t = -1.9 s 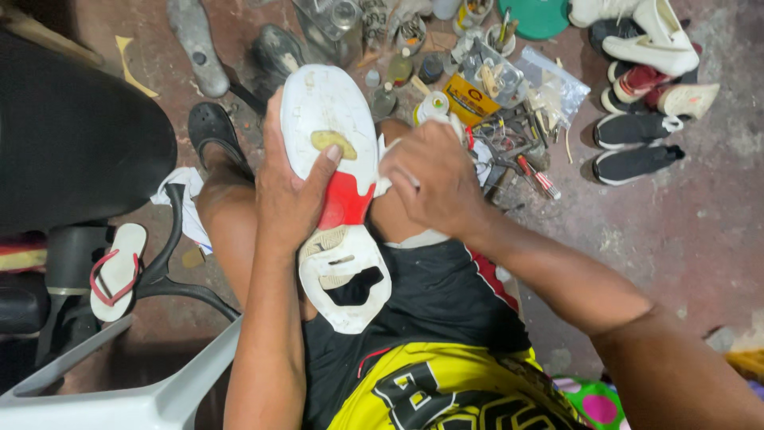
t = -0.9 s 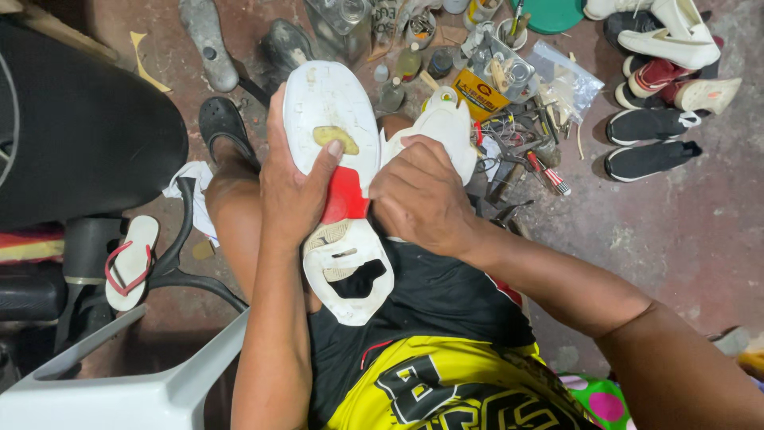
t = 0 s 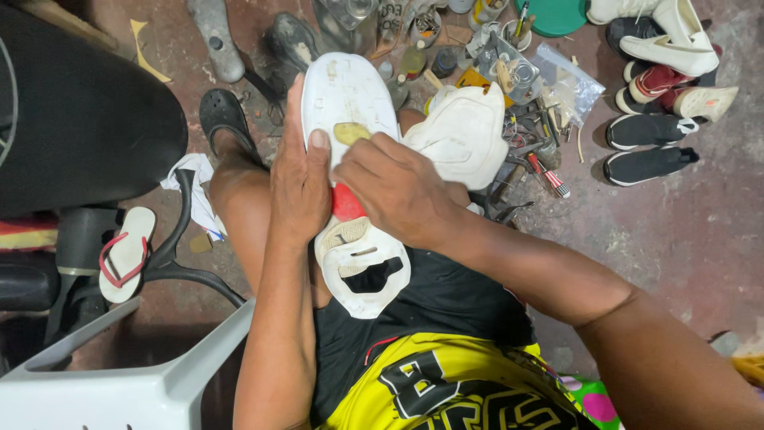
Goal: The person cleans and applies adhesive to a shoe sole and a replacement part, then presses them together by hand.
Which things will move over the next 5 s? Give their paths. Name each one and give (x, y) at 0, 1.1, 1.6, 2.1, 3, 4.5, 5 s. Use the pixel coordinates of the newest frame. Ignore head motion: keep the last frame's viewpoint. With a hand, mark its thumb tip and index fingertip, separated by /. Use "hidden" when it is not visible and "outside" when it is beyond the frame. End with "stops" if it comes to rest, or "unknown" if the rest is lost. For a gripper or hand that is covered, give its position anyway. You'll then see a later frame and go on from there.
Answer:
white and red sneaker with peeling sole: (349, 149) (344, 171) (341, 165) (348, 162) (341, 159) (344, 160) (331, 158)
small white wad of cloth: hidden hidden (393, 165) (440, 155) (425, 164) hidden hidden
left hand: (313, 130)/(296, 80) (311, 139)/(281, 90) (307, 136)/(279, 84) (327, 127)/(312, 66) (353, 124)/(324, 53) (353, 127)/(324, 58) (340, 132)/(312, 57)
right hand: (351, 187)/(344, 177) (392, 176)/(387, 173) (395, 164)/(393, 160) (413, 156)/(412, 144) (399, 172)/(400, 159) (401, 195)/(398, 187) (388, 165)/(393, 157)

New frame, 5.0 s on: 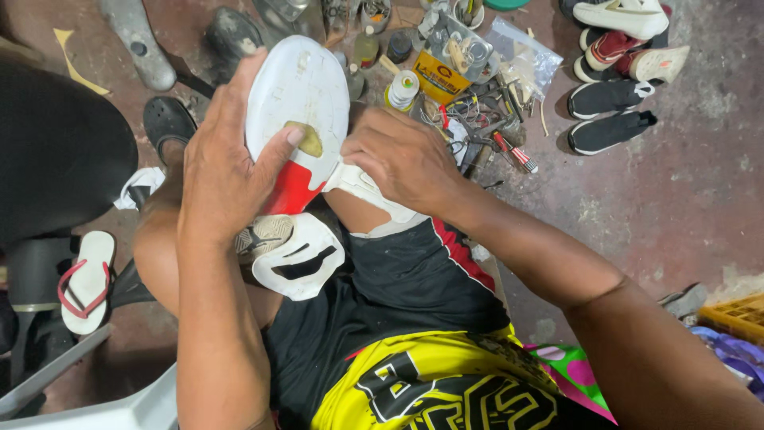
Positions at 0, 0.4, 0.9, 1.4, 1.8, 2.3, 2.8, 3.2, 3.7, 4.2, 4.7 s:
white and red sneaker with peeling sole: (294, 158) (297, 157) (299, 162) (291, 167) (296, 157) (280, 140) (278, 141) (274, 153) (289, 147) (282, 144) (258, 137)
small white wad of cloth: hidden hidden hidden (391, 158) (415, 169) hidden hidden hidden hidden hidden hidden
left hand: (299, 131)/(260, 53) (306, 131)/(263, 60) (306, 134)/(266, 65) (304, 139)/(270, 65) (334, 167)/(280, 90) (394, 206)/(349, 136) (391, 205)/(346, 134) (383, 209)/(369, 177) (411, 248)/(391, 184) (393, 244)/(377, 174) (390, 221)/(372, 147)
right hand: (354, 161)/(358, 152) (357, 157)/(358, 153) (381, 166)/(383, 161) (389, 161)/(393, 156) (417, 165)/(418, 159) (390, 181)/(384, 171) (385, 170)/(382, 162) (405, 166)/(404, 160) (418, 211)/(414, 205) (409, 226)/(391, 220) (406, 195)/(392, 185)

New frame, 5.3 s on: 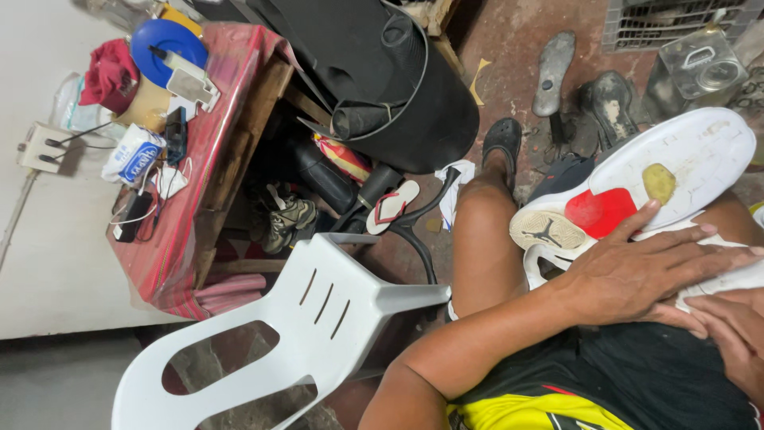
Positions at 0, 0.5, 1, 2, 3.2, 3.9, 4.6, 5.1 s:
white and red sneaker with peeling sole: (635, 189) (628, 185) (655, 210) (664, 210) (648, 206) (654, 209) (656, 207) (644, 205)
left hand: (700, 338)/(743, 255) (700, 338)/(741, 255) (704, 364)/(761, 284) (715, 370)/outside (711, 353)/(744, 278) (713, 357)/(754, 267) (714, 356)/(754, 265) (681, 332)/(676, 235)
right hand: (718, 324)/(708, 310) (720, 298)/(712, 286) (730, 331)/(723, 312) (730, 367)/(724, 348) outside outside outside (705, 326)/(703, 312)

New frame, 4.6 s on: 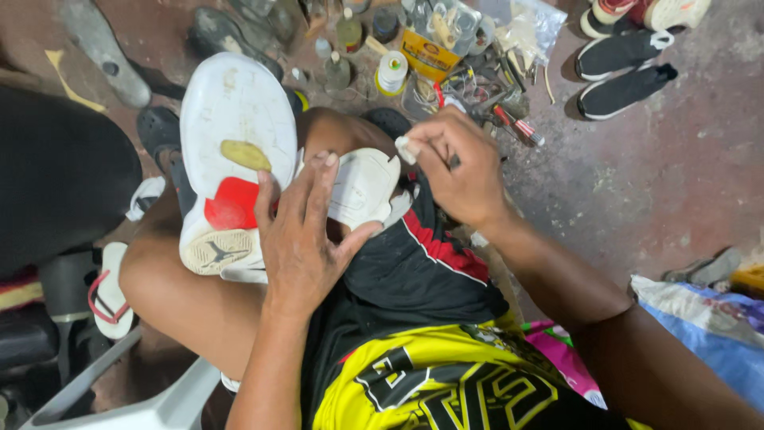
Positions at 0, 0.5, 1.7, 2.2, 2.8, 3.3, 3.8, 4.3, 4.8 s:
white and red sneaker with peeling sole: (236, 167) (226, 174) (281, 163) (231, 147) (213, 126) (262, 153) (252, 167) (242, 176) (243, 182)
small white wad of cloth: (406, 148) hidden (388, 196) (234, 188) (270, 198) (295, 205) (306, 207) (285, 225) hidden
left hand: (377, 230)/(327, 160) (349, 236)/(264, 183) (237, 179)/(216, 148) (180, 179)/(159, 167) (172, 162)/(163, 155) (204, 170)/(186, 156) (350, 262)/(270, 230) (303, 280)/(250, 237) (305, 280)/(243, 242)
right hand: (408, 153)/(407, 148) (353, 219)/(343, 211) (386, 196)/(387, 188) (246, 198)/(238, 191) (241, 241)/(234, 236) (305, 204)/(305, 200) (319, 207)/(318, 204) (304, 231)/(291, 217) (303, 246)/(267, 229)

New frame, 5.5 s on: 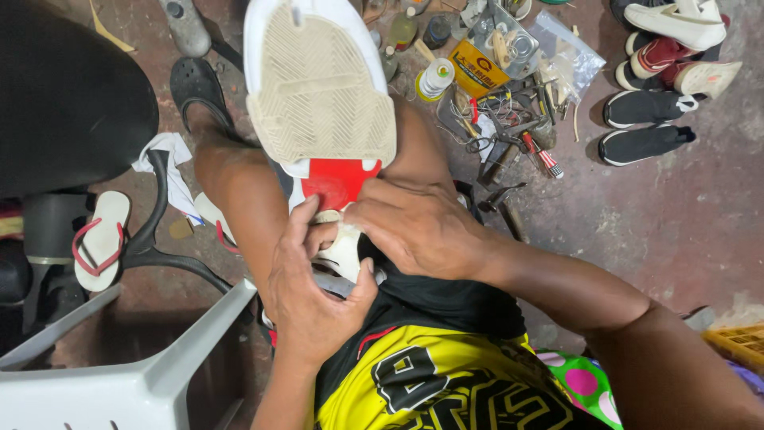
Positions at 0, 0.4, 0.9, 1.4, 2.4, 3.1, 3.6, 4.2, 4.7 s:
white and red sneaker with peeling sole: (328, 143) (341, 141) (339, 147) (344, 147) (340, 143) (337, 142) (326, 146) (319, 137) (319, 140)
left hand: (366, 264)/(307, 196) (371, 264)/(319, 198) (377, 266)/(322, 194) (377, 267)/(322, 188) (375, 263)/(320, 185) (374, 265)/(322, 189) (366, 269)/(313, 192) (339, 264)/(279, 176) (329, 267)/(273, 176)
right hand: (367, 233)/(348, 218) (379, 238)/(354, 219) (375, 239)/(363, 230) (383, 237)/(362, 226) (374, 237)/(357, 227) (384, 216)/(377, 206) (382, 219)/(373, 206) (386, 229)/(364, 209) (386, 234)/(364, 214)

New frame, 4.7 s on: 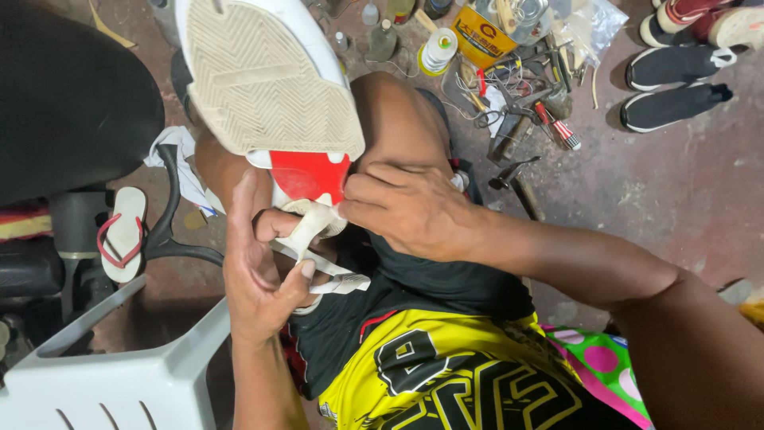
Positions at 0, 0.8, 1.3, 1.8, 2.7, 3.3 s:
white and red sneaker with peeling sole: (289, 134) (212, 132) (230, 141) (261, 141) (209, 130) (278, 184)
small white wad of cloth: hidden (325, 202) (313, 228) (340, 206) (392, 164) (542, 94)
left hand: (312, 262)/(248, 176) (295, 225)/(277, 228) (289, 229)/(269, 215) (307, 232)/(275, 195) (242, 237)/(197, 202) (290, 195)/(271, 181)
right hand: (367, 224)/(341, 206) (342, 204)/(342, 193) (348, 235)/(312, 219) (347, 231)/(314, 211) (414, 159)/(397, 156) (572, 101)/(561, 102)

